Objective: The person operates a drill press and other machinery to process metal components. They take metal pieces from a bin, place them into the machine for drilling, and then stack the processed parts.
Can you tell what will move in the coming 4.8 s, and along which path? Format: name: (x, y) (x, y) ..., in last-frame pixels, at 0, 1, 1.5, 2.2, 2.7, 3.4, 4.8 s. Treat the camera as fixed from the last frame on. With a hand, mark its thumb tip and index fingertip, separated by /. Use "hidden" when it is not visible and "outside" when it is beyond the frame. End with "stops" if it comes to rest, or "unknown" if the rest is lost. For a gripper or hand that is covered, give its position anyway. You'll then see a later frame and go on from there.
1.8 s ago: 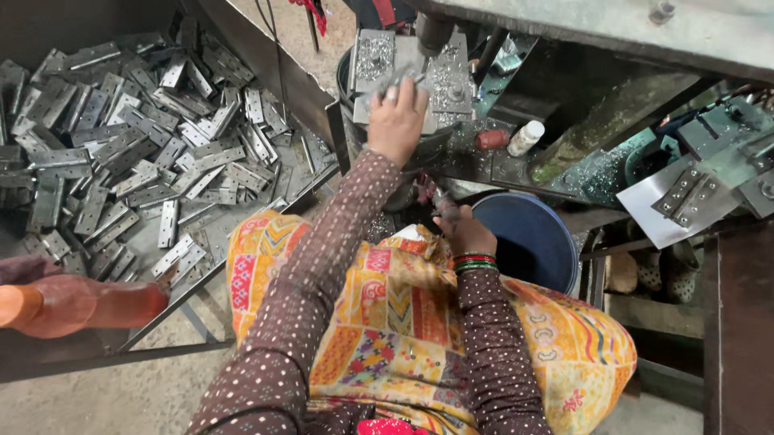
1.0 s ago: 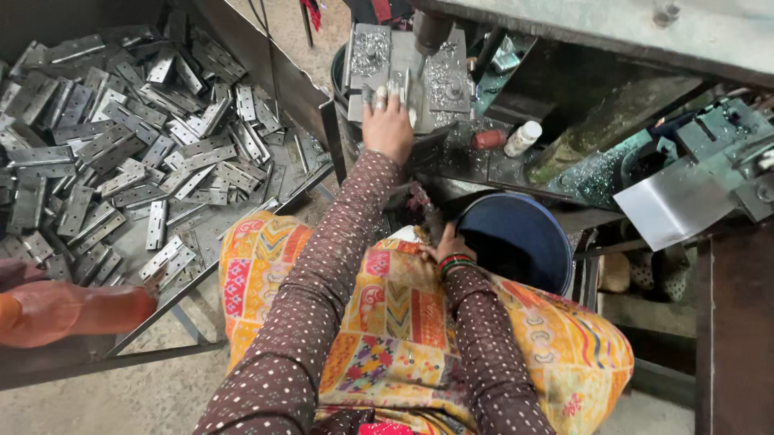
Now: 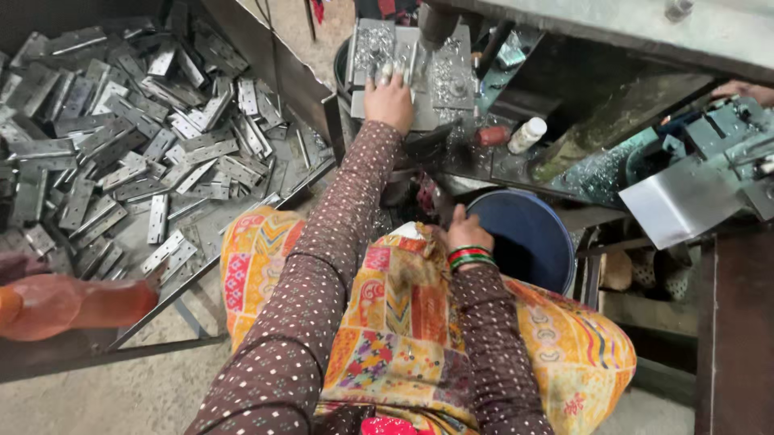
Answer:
drill press feed lever: (443, 207) (458, 211) (458, 205) (450, 206) (451, 207) (439, 213) (446, 212)
steel hinge: hidden hidden (198, 146) (298, 84) (415, 100) (411, 81) (417, 55)
left hand: (405, 99)/(404, 92) (367, 112)/(370, 102) (212, 155)/(204, 139) (295, 111)/(298, 94) (415, 136)/(410, 120) (409, 110)/(407, 100) (415, 89)/(411, 90)
right hand: (432, 232)/(463, 214) (450, 222)/(475, 221) (457, 216)/(476, 216) (449, 216)/(470, 213) (447, 212)/(465, 210) (422, 239)/(458, 215) (433, 238)/(466, 214)

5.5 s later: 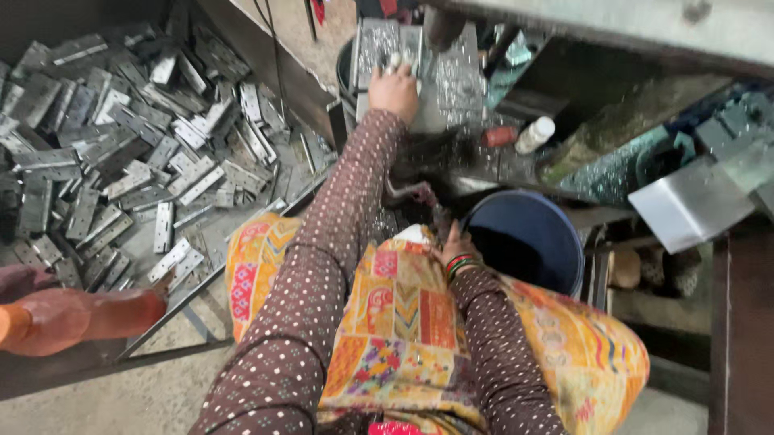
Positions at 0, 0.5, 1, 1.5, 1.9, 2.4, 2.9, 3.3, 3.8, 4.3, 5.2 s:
drill press feed lever: (441, 220) (453, 222) (451, 213) (450, 219) (441, 218) (437, 231) (437, 230) (446, 228) (447, 227) (455, 228) (457, 216)
steel hinge: (415, 54) (418, 138) (400, 108) (415, 114) (414, 92) (413, 106) (414, 88) (412, 83) (406, 80) (409, 59) (409, 59)
left hand: (411, 99)/(411, 97) (413, 160)/(413, 143) (412, 121)/(417, 106) (413, 138)/(412, 118) (412, 126)/(410, 119) (409, 129)/(407, 120) (413, 117)/(411, 112) (408, 121)/(408, 115) (407, 118)/(407, 114) (368, 149)/(372, 128) (248, 161)/(236, 137)
right hand: (424, 251)/(458, 220) (442, 230)/(470, 228) (443, 226)/(469, 223) (442, 228)/(469, 223) (425, 246)/(460, 223) (422, 255)/(456, 229) (421, 257)/(457, 232) (433, 252)/(466, 231) (434, 255)/(465, 235) (451, 241)/(475, 241) (458, 227)/(481, 228)

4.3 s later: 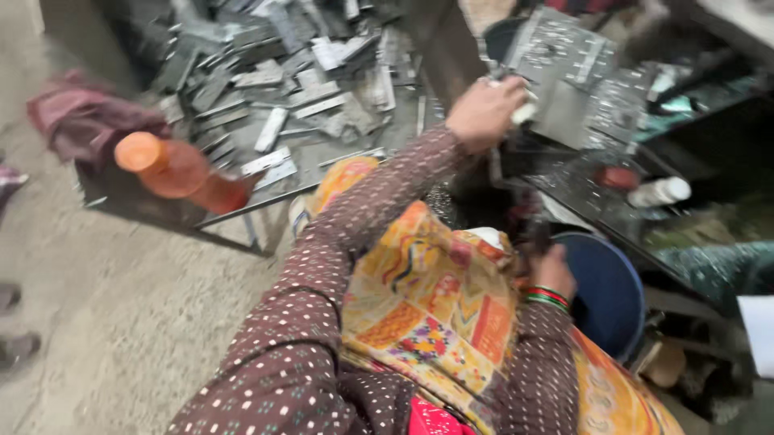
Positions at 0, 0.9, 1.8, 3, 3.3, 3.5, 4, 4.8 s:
drill press feed lever: (537, 236) (548, 225) (540, 226) (531, 227) (519, 229) (530, 226) (521, 231) (543, 227)
steel hinge: hidden (400, 57) (570, 99) (579, 76) (586, 63) (580, 68) (592, 57) (560, 92)
left hand: (506, 120)/(523, 100) (385, 82)/(387, 54) (559, 122)/(558, 106) (557, 105)/(560, 96) (560, 98)/(562, 90) (555, 104)/(555, 97) (567, 96)/(567, 90) (578, 123)/(583, 109)
right hand: (527, 246)/(549, 257) (545, 236)/(565, 248) (533, 230)/(557, 237) (513, 246)/(545, 246) (495, 244)/(535, 234) (512, 249)/(548, 244) (501, 248)/(538, 246) (534, 231)/(557, 239)

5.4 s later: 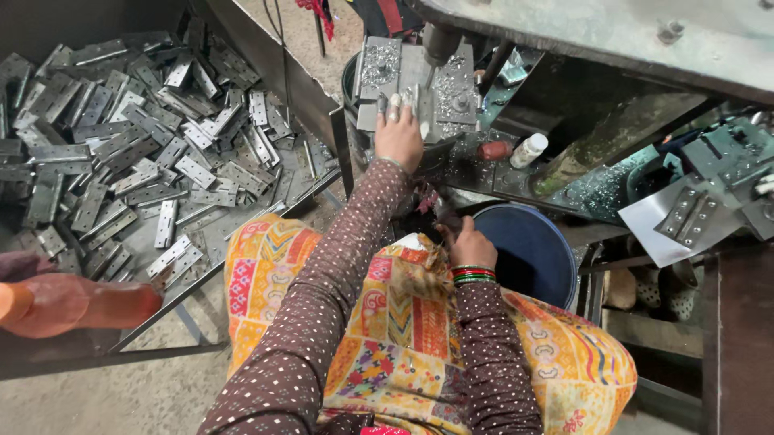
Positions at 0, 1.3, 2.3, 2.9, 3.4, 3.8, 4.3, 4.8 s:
drill press feed lever: (449, 217) (439, 222) (439, 224) (436, 226) (458, 218) stops
steel hinge: (412, 104) (419, 79) (416, 73) (419, 62) (421, 72) stops
steel hinge: hidden hidden hidden hidden hidden (265, 184) (269, 120) (337, 109)
left hand: (415, 128)/(411, 114) (417, 108)/(415, 98) (414, 108)/(411, 101) (418, 105)/(417, 101) (288, 142)/(283, 123) (263, 192)/(269, 180) (264, 134)/(259, 107) (315, 101)/(303, 89)
right hand: (440, 225)/(467, 222) (421, 255)/(457, 222) (426, 245)/(462, 223) (418, 256)/(455, 222) (454, 226)/(476, 227) stops

